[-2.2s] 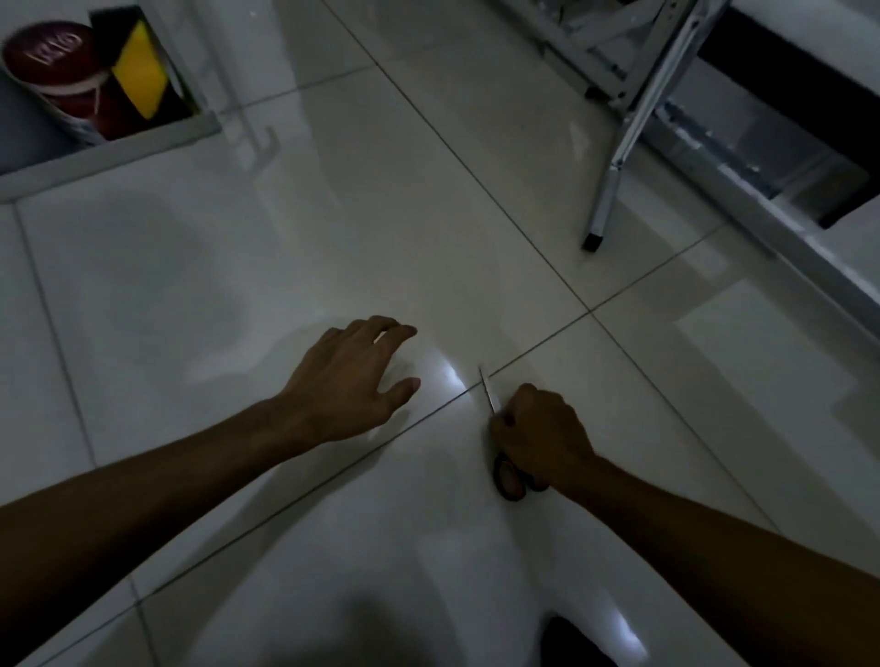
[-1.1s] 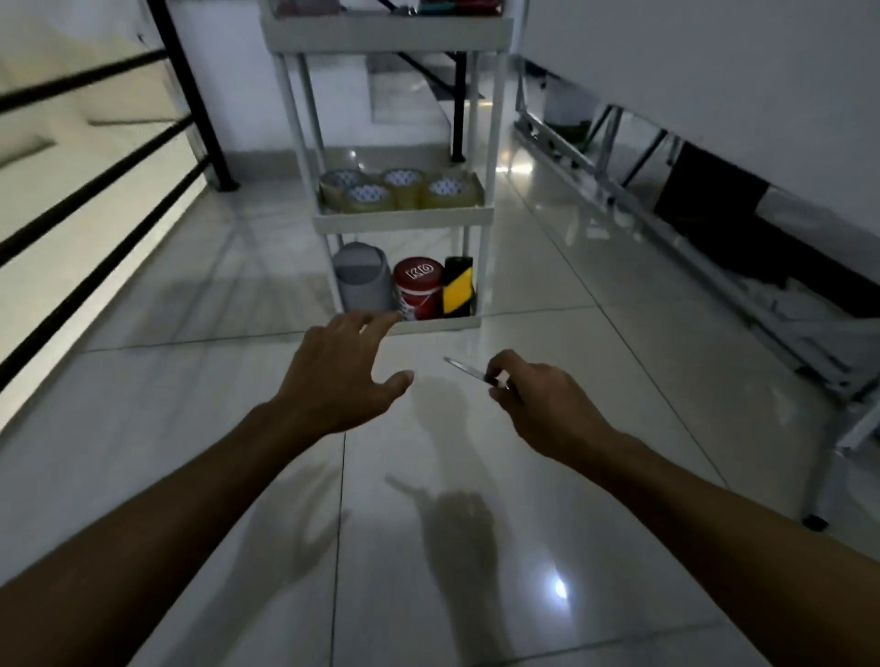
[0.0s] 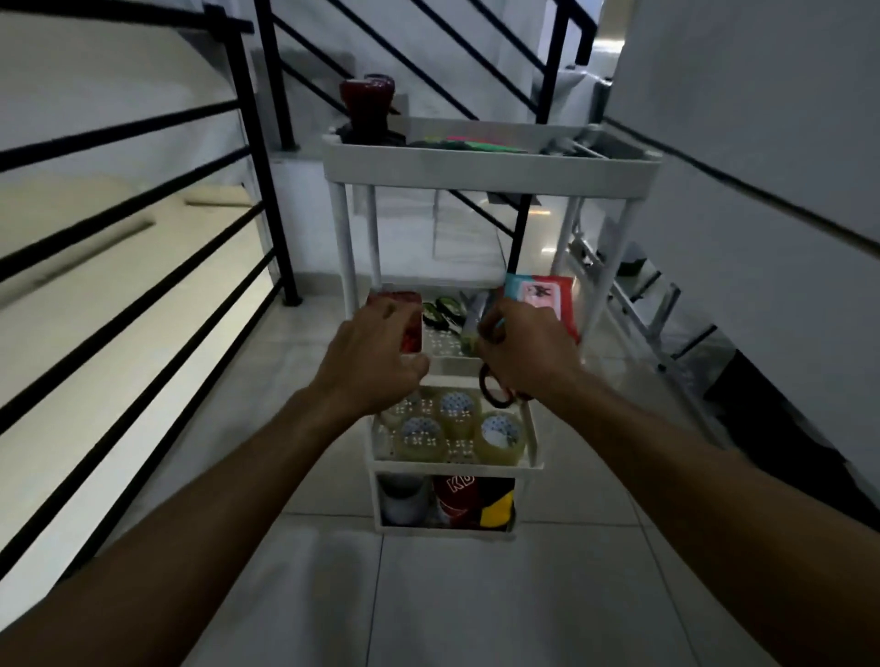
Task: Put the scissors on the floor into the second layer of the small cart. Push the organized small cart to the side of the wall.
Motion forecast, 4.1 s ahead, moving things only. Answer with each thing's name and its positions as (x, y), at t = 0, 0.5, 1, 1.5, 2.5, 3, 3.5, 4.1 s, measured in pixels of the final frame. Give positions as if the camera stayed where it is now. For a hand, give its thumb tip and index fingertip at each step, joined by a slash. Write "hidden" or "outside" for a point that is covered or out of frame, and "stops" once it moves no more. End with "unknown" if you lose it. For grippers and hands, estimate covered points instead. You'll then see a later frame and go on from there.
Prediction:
scissors with red and black handles: (492, 363) (444, 328) (434, 337) stops
left hand: (428, 358)/(419, 306) (416, 315)/(430, 277) (416, 327)/(429, 299) (423, 279)/(408, 236) (379, 205)/(376, 188) (376, 217)/(374, 203) (371, 265)/(349, 244) (375, 312)/(359, 299)
right hand: (478, 335)/(487, 326) (446, 298)/(459, 295) (436, 319)/(439, 317) (522, 309)/(542, 266) (583, 223)/(586, 228) (583, 232)/(586, 239) (567, 283)/(570, 274) (559, 310)/(558, 304)

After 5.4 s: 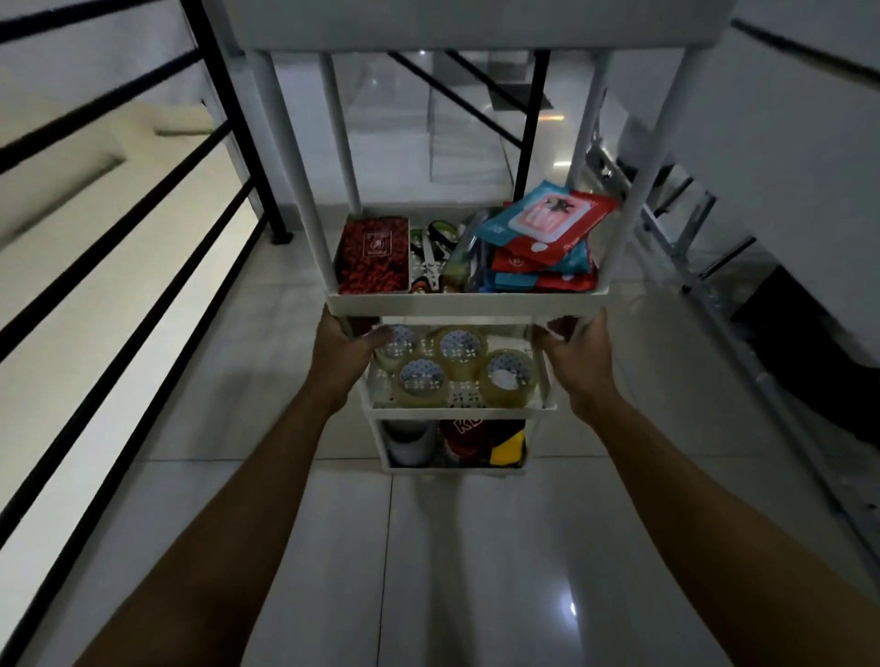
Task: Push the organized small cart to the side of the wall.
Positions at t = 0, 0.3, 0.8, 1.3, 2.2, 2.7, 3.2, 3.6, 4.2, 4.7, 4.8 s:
left hand: (391, 332)/(368, 309) (373, 339)/(356, 339) (384, 382)/(368, 384) (383, 388)/(364, 385) (401, 408)/(371, 378) (396, 476)/(359, 435) (407, 430)/(391, 412) (394, 434)/(397, 421) (391, 462)/(385, 447) (385, 451)/(392, 458) (385, 452)/(392, 460)
right hand: (528, 326)/(563, 301) (549, 332)/(566, 339) (542, 340)/(558, 343) (537, 374)/(560, 371) (522, 411)/(546, 385) (525, 466)/(564, 434) (514, 417)/(525, 404) (519, 424)/(519, 410) (516, 456)/(525, 451) (522, 448)/(529, 442) (522, 446)/(527, 443)

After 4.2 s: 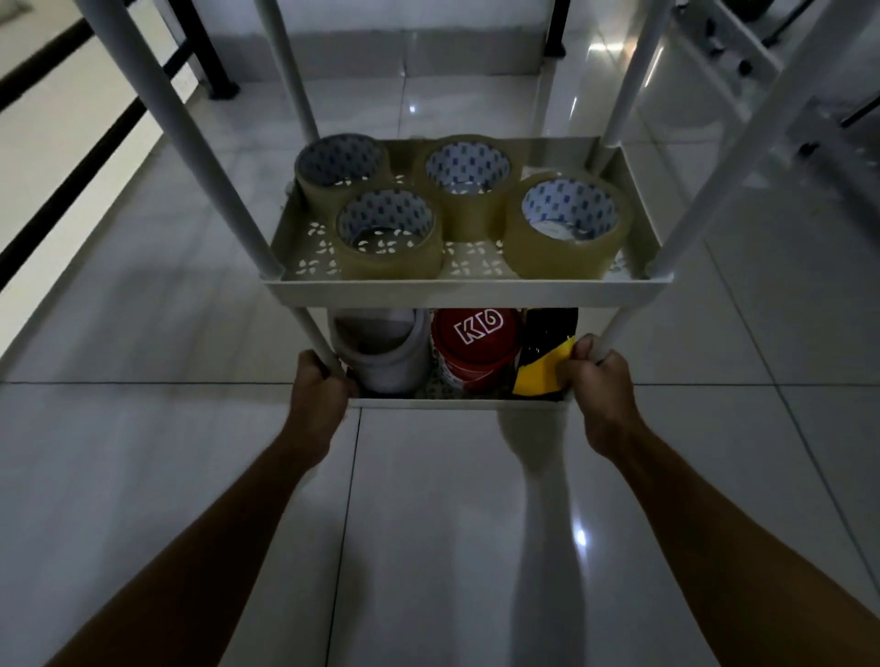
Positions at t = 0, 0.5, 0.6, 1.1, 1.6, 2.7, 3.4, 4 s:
white four-tier cart: (465, 193) (465, 193) (465, 193) (465, 193) (465, 193) (465, 193) (490, 95) (478, 180)
left hand: (351, 387)/(341, 363) (344, 371)/(351, 382) (344, 373)/(352, 383) (366, 404)/(321, 360) outside/(21, 539) unknown
right hand: (559, 380)/(578, 371) (568, 368)/(581, 357) (567, 365)/(579, 359) (552, 426)/(612, 375) outside/(841, 517) unknown

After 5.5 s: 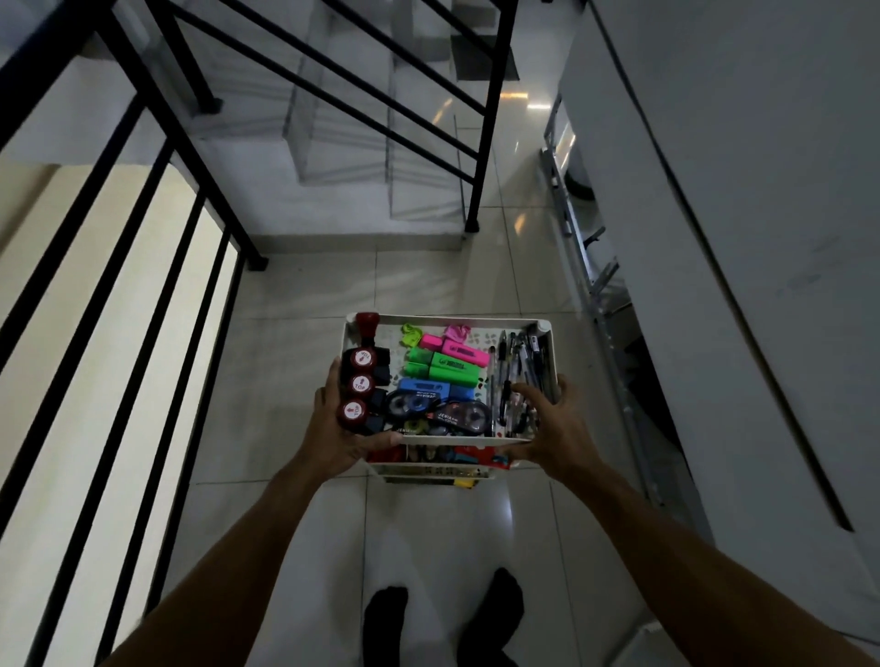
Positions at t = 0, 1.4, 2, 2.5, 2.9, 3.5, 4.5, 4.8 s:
white four-tier cart: (443, 410) (668, 438) (728, 474) (738, 470) stops
red-handled stamp: (367, 327) (367, 327) (367, 327) (367, 327) (367, 327) (850, 355) (859, 345) (846, 351)
left hand: (403, 441)/(350, 361) (696, 419)/(681, 337) (760, 418)/(803, 358) (787, 408)/(809, 344) (805, 373)/(810, 319) (844, 352)/(846, 354) (844, 346)/(851, 337) (857, 343)/(873, 321)
right hand: (500, 457)/(515, 385) (773, 508)/(819, 469) (810, 542)/outside (800, 516)/outside outside (849, 345)/(868, 345) (829, 372)/(849, 351) (860, 396)/outside

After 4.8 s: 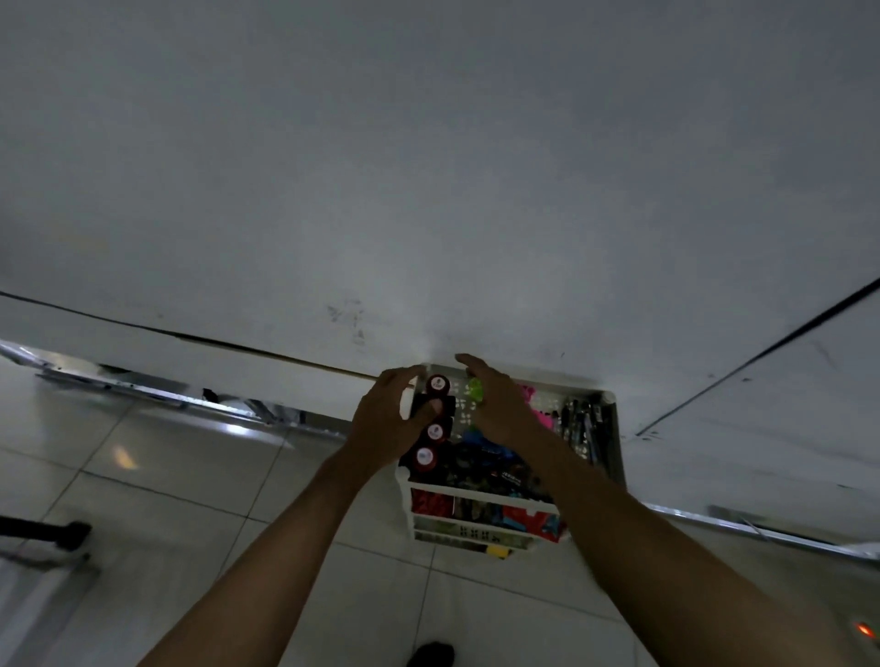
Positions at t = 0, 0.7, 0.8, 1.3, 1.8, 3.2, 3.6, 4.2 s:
white four-tier cart: (498, 477) (498, 477) (498, 477) (498, 477) (487, 482) (494, 444) (493, 435) (493, 435)
left hand: (437, 402)/(421, 368) (471, 520)/(410, 423) (461, 515)/(403, 426) (440, 495)/(396, 440) (424, 475)/(410, 492) (431, 494)/(418, 515) (428, 503)/(420, 502) (426, 505)/(412, 521)
right hand: (480, 414)/(459, 357) (567, 528)/(607, 443) (569, 533)/(607, 452) (567, 531)/(632, 485) (583, 494)/(582, 510) (572, 523)/(561, 516) (556, 542)/(567, 522) (537, 522)/(541, 540)

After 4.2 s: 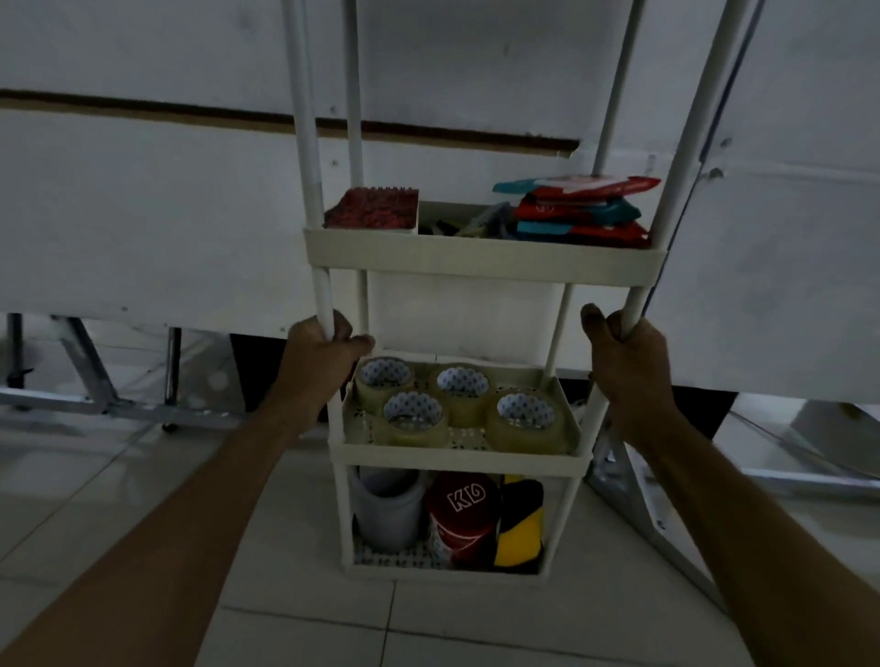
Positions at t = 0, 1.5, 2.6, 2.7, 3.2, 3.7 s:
left hand: (365, 343)/(333, 347) (395, 479)/(347, 436) (364, 523)/(349, 518) (361, 523)/(348, 520) (361, 519)/(351, 521) (387, 510)/(365, 476)
right hand: (588, 304)/(606, 341) (515, 460)/(575, 438) (526, 535)/(539, 530) (530, 534)/(543, 530) (535, 539)/(544, 534) (523, 535)/(542, 522)

